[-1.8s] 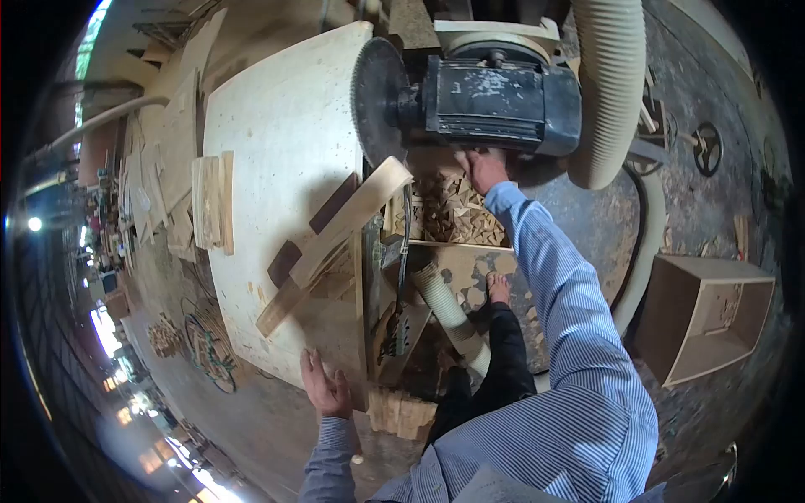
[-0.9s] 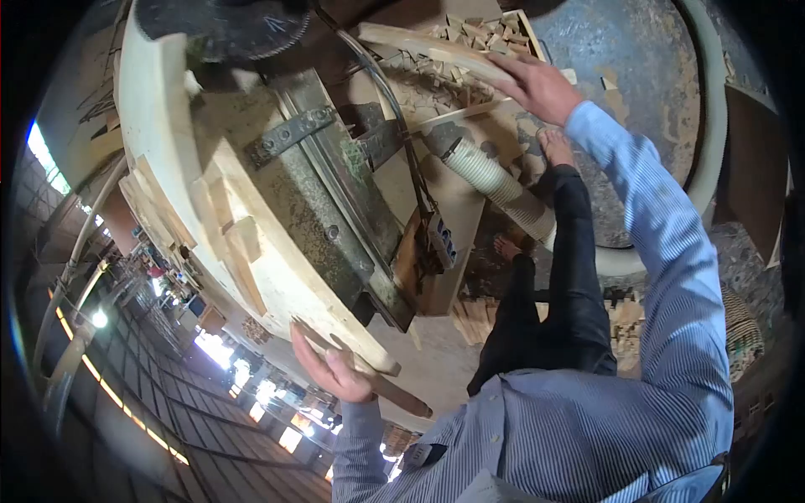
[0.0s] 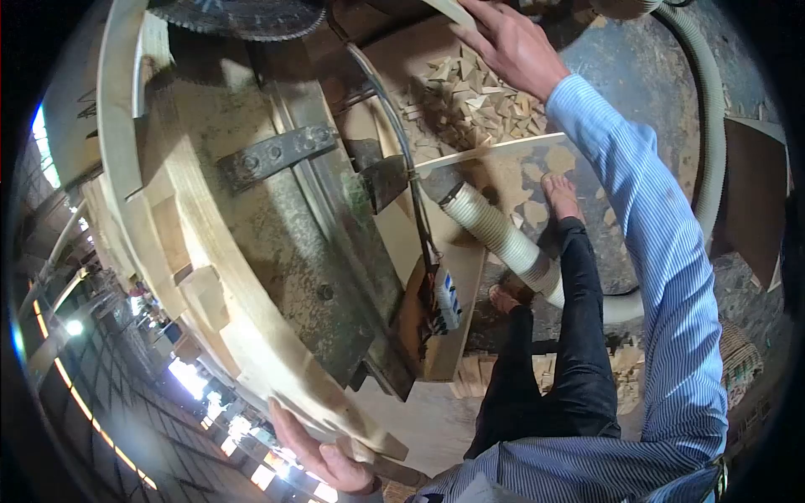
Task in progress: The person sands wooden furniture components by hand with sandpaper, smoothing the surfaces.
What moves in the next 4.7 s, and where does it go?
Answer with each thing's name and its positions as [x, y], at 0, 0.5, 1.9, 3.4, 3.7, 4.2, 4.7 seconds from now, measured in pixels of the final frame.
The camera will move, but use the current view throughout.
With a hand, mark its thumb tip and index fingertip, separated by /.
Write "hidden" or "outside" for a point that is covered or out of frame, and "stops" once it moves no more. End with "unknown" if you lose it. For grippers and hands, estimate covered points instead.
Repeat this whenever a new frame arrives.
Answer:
long thin wooden stick: [453, 11] [569, 7] outside [442, 474] [487, 458] [469, 458] [445, 434]
plywood sliding saw table with fence and handle: [170, 258] [170, 258] [170, 258] outside outside outside outside
left hand: [322, 448]/[274, 405] [321, 444]/[274, 398] [322, 451]/[272, 411] [457, 479]/[464, 473] [506, 463]/[510, 460] [484, 468]/[488, 464] [459, 449]/[464, 445]
right hand: [461, 29]/outside [593, 64]/[599, 29] [591, 27]/outside [404, 499]/[390, 483] [394, 482]/[404, 472] [396, 477]/[402, 470] [408, 467]/[413, 465]

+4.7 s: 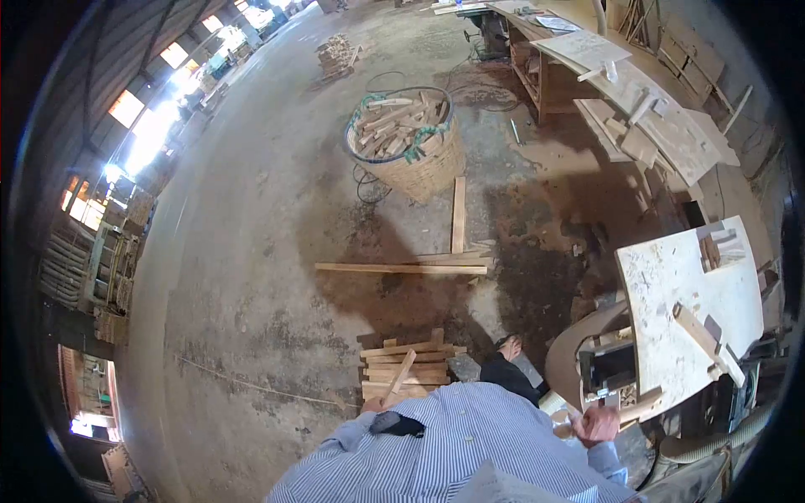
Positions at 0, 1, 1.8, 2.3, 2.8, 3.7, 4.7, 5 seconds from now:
long thin wooden stick: [399, 379] [574, 193] [642, 109] [652, 111] stops
plywood sliding saw table with fence and handle: [692, 308] [690, 309] [686, 320] [679, 329] [681, 312] stops
left hand: [397, 404]/[384, 400] [555, 224]/[550, 217] [638, 129]/[630, 127] [670, 144]/[671, 146] [742, 141]/[769, 202] unknown
right hand: [570, 418]/[588, 423] [583, 411]/[597, 412] [587, 423]/[589, 441] [580, 427]/[580, 444] [599, 410]/[594, 428] [604, 413]/[594, 425] [592, 414]/[592, 423] [591, 416]/[589, 426]

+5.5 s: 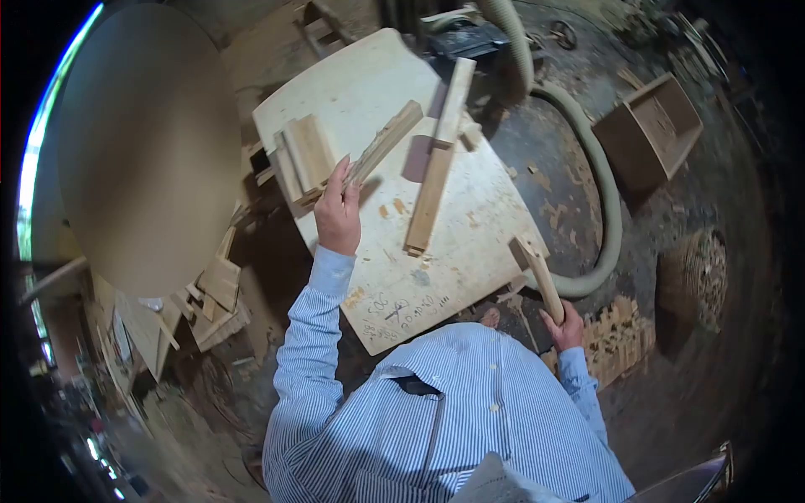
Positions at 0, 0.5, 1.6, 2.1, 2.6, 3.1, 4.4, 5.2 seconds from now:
short wooden block: [381, 147] [614, 295] hidden hidden hidden hidden hidden hidden
short wooden block: hidden hidden hidden [285, 155] [342, 133] [392, 139] [674, 185] hidden
left hand: [352, 181]/[343, 158] [579, 305]/[604, 301] [438, 287]/[430, 265] [311, 163]/[290, 163] [327, 144]/[347, 142] [372, 153]/[392, 148] [467, 266]/[466, 258] [312, 176]/[286, 170]
right hand: [544, 312]/[557, 301] [651, 290]/[630, 279] [566, 302]/[568, 283] [540, 304]/[551, 295] [540, 303]/[552, 303] [556, 297]/[568, 285] [678, 187]/[673, 183] [538, 289]/[545, 267]

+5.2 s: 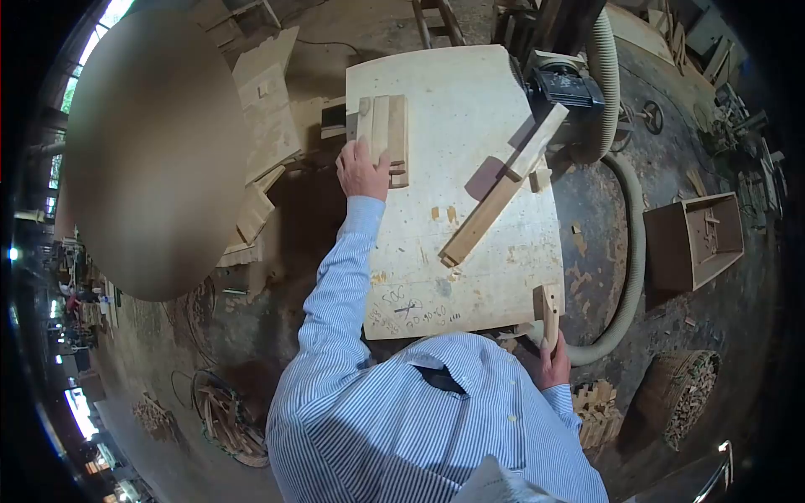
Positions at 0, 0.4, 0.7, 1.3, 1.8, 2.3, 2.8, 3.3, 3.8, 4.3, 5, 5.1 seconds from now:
plywood sliding saw table with fence and handle: [455, 195] [454, 193] [449, 190] [453, 194] [455, 197] [458, 192] [465, 192] [462, 192] [468, 207] [478, 210] stops
short wooden block: [365, 128] [365, 129] [365, 131] [399, 119] [514, 136] [520, 138] [520, 132] [526, 133] [526, 134] [523, 142] [530, 147] [528, 145]
left hand: [385, 152]/[364, 137] [371, 148]/[357, 153] [367, 147]/[357, 150] [383, 134]/[391, 126] [507, 141]/[503, 131] [512, 144]/[507, 133] [512, 143]/[508, 130] [517, 147]/[511, 133] [532, 165]/[513, 141] [528, 166]/[512, 148] stops
right hand: [543, 342]/[557, 325] [545, 340]/[556, 328] [544, 340]/[552, 332] [546, 341]/[555, 335] [546, 341]/[556, 335] [544, 341]/[553, 338] [542, 337]/[549, 340] [543, 338]/[549, 337] [547, 340]/[554, 339] [541, 283]/[540, 286] [514, 284]/[518, 287] [512, 286]/[518, 290]

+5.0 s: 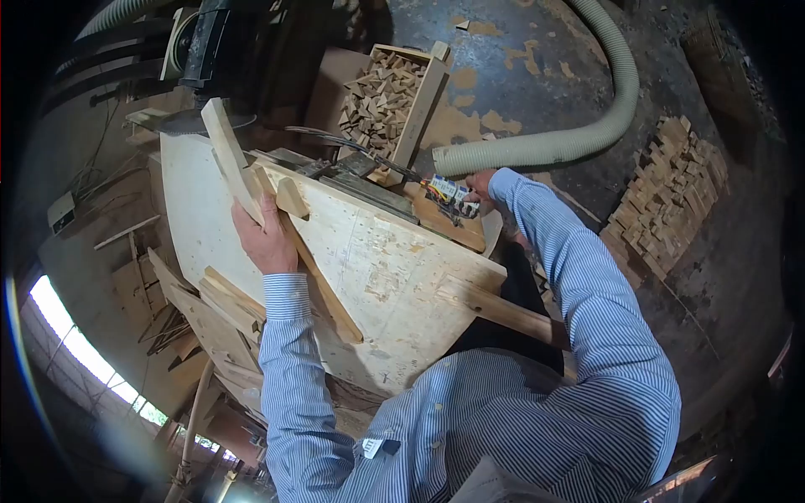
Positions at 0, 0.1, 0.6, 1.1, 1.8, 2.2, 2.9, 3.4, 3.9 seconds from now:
plywood sliding saw table with fence and handle: [314, 264] [314, 264] [314, 264] [314, 264] [297, 314] [293, 314] [286, 302] [289, 314] [288, 326]
short wooden block: [239, 189] [238, 187] [236, 185] [233, 176] [234, 177] [230, 176] [217, 184] [218, 181] [222, 189]
left hand: [262, 194]/[251, 190] [266, 192]/[245, 190] [264, 195]/[247, 192] [264, 183]/[240, 186] [243, 193]/[238, 190] [242, 194]/[234, 190] [232, 200]/[223, 196] [232, 192]/[223, 187] [239, 204]/[223, 197]
right hand: [461, 200]/[473, 188] [462, 203]/[476, 189] [465, 201]/[471, 190] [497, 214]/[502, 193] [538, 360]/[546, 327] [538, 352]/[543, 325] [535, 315]/[539, 290] [534, 320]/[540, 296] [537, 335]/[543, 312]

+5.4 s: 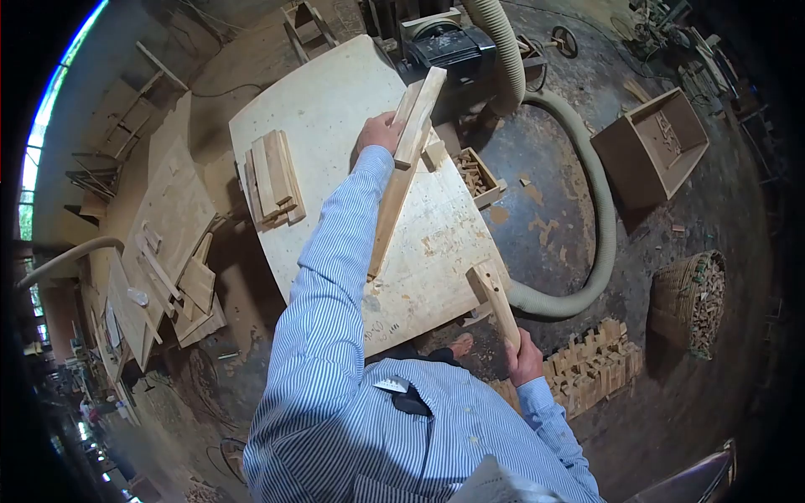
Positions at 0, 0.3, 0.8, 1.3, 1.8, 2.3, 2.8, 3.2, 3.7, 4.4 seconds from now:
left hand: [402, 121]/[394, 113] [401, 119]/[391, 111] [402, 115]/[395, 105] [400, 124]/[389, 113] [383, 125]/[376, 121] [401, 119]/[396, 115] [398, 112]/[394, 110] [401, 110]/[394, 108] [403, 110]/[398, 107] [394, 118]/[386, 112]

